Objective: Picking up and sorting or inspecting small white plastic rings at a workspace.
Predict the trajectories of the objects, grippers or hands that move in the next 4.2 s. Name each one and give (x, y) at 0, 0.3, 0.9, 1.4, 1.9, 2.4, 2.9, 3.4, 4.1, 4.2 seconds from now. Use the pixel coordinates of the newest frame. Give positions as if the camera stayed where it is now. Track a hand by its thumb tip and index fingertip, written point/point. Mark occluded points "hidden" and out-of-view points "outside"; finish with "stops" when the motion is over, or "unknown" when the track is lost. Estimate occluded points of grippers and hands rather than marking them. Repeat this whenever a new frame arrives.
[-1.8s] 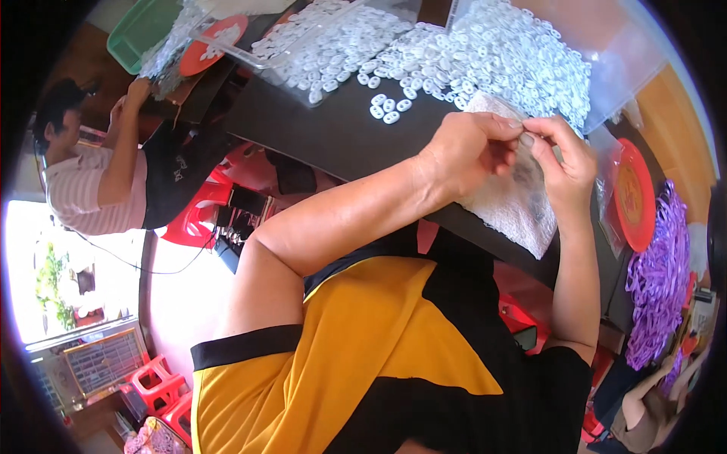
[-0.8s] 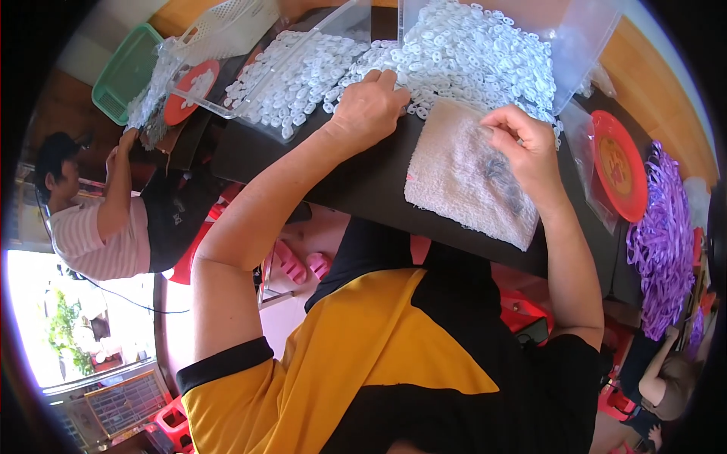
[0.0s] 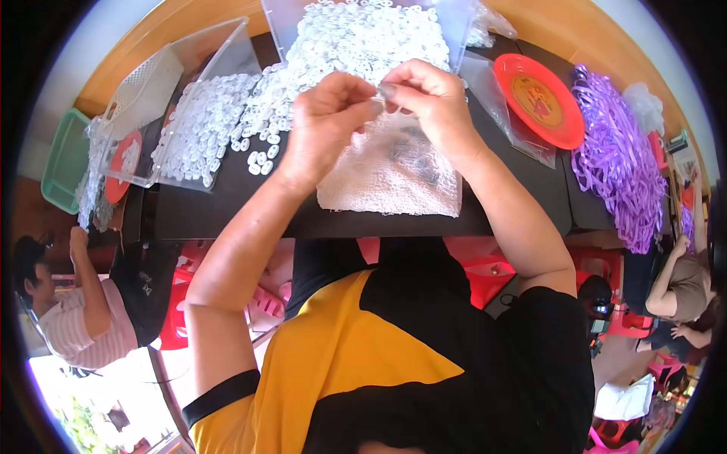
left hand: (378, 105)/(373, 93) (386, 110)/(374, 97) (367, 106)/(367, 108) (372, 102)/(375, 107) (371, 99)/(377, 105) (369, 99)/(372, 105) (372, 102)/(373, 107) (372, 107)/(373, 111) (395, 118)/(396, 117) (400, 120)/(406, 110)
right hand: (385, 89)/(385, 89) (386, 94)/(385, 94) (374, 90)/(377, 89) (384, 92)/(386, 89) (383, 93)/(384, 89) (386, 96)/(387, 94) (388, 97)/(388, 96) (379, 106)/(379, 106) (374, 82)/(369, 77) (296, 121)/(295, 115)

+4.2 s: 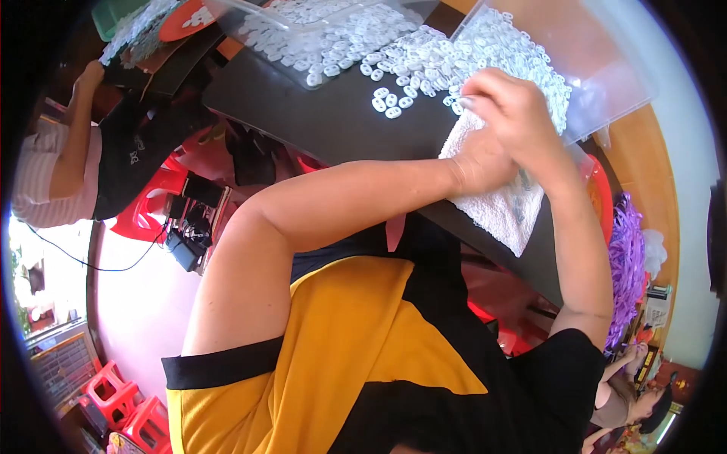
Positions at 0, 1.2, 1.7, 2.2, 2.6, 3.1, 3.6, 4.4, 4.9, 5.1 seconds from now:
white oval plastic ring: hidden (438, 83) (506, 130) (480, 130) (482, 132) (488, 130) (535, 125) (523, 129) (522, 128) (542, 133)
left hand: (517, 158)/(524, 152) (523, 169)/(524, 163) (503, 93)/(508, 99) (487, 83)/(498, 96) (491, 89)/(503, 104) (500, 102)/(507, 107) (519, 129)/(514, 134) (518, 131)/(513, 135) (515, 129)/(512, 133) (519, 125)/(517, 134)
right hand: (471, 102)/(472, 96) (444, 82)/(439, 78) (510, 139)/(508, 121) (490, 137)/(486, 124) (488, 139)/(486, 127) (490, 134)/(490, 129) (540, 128)/(535, 125) (532, 130)/(527, 131) (529, 128)/(524, 135) (545, 135)/(539, 140)

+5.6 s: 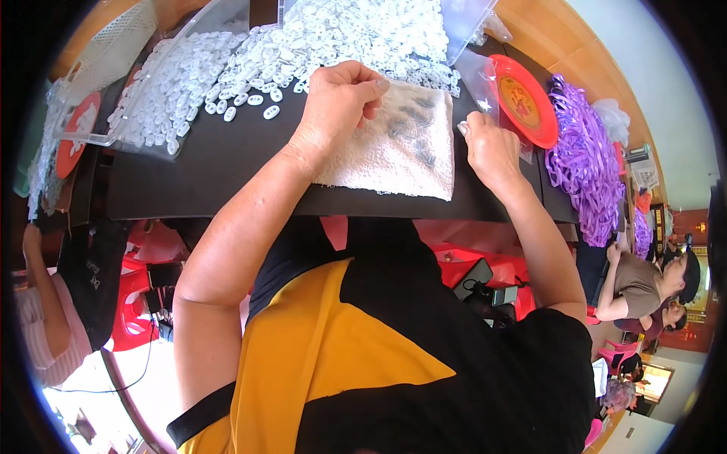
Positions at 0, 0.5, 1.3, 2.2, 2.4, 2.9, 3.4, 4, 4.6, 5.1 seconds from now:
white oval plastic ring: hidden hidden (438, 152) (210, 90) hidden hidden hidden hidden hidden hidden
left hand: (383, 84)/(382, 92) (388, 90)/(385, 98) (435, 164)/(438, 149) (251, 72)/(250, 56) (311, 129)/(313, 116) (318, 137)/(311, 127) (329, 165)/(332, 146) (333, 168)/(333, 148) (333, 168)/(332, 151) (324, 162)/(335, 138)
right hand: (467, 128)/(476, 129) (469, 131)/(472, 133) (449, 146)/(445, 162) (368, 225)/(368, 223) (371, 219)/(373, 219) (405, 220)/(399, 217) (383, 231)/(380, 230) (390, 225)/(385, 224) stops

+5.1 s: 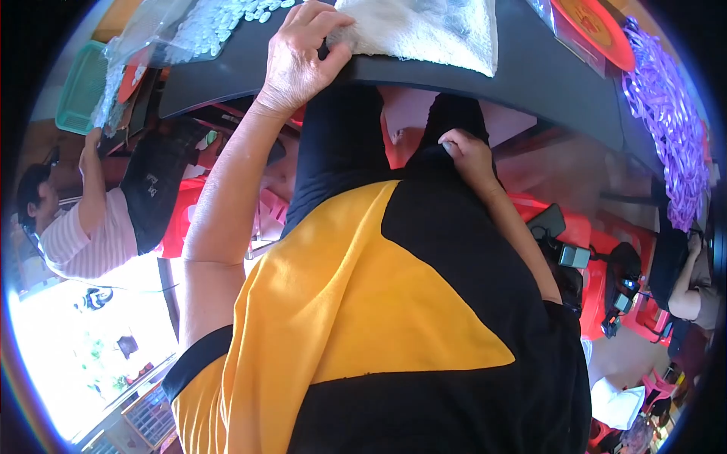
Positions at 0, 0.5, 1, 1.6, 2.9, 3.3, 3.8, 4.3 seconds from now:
stained white towel: (420, 25) (420, 25) (420, 25) (392, 43) (360, 25) (360, 21) (351, 30) (344, 30)
left hand: (348, 42)/(357, 20) (347, 65)/(341, 49) (302, 39)/(283, 21) (317, 25)/outside outside (317, 42)/(320, 18) (318, 37)/(323, 20) (331, 30)/(334, 18)
right hand: (450, 143)/(445, 141) (454, 147)/(450, 145) (364, 17)/(354, 7) (342, 41)/(336, 34) (318, 24)/(307, 18) outside outside outside

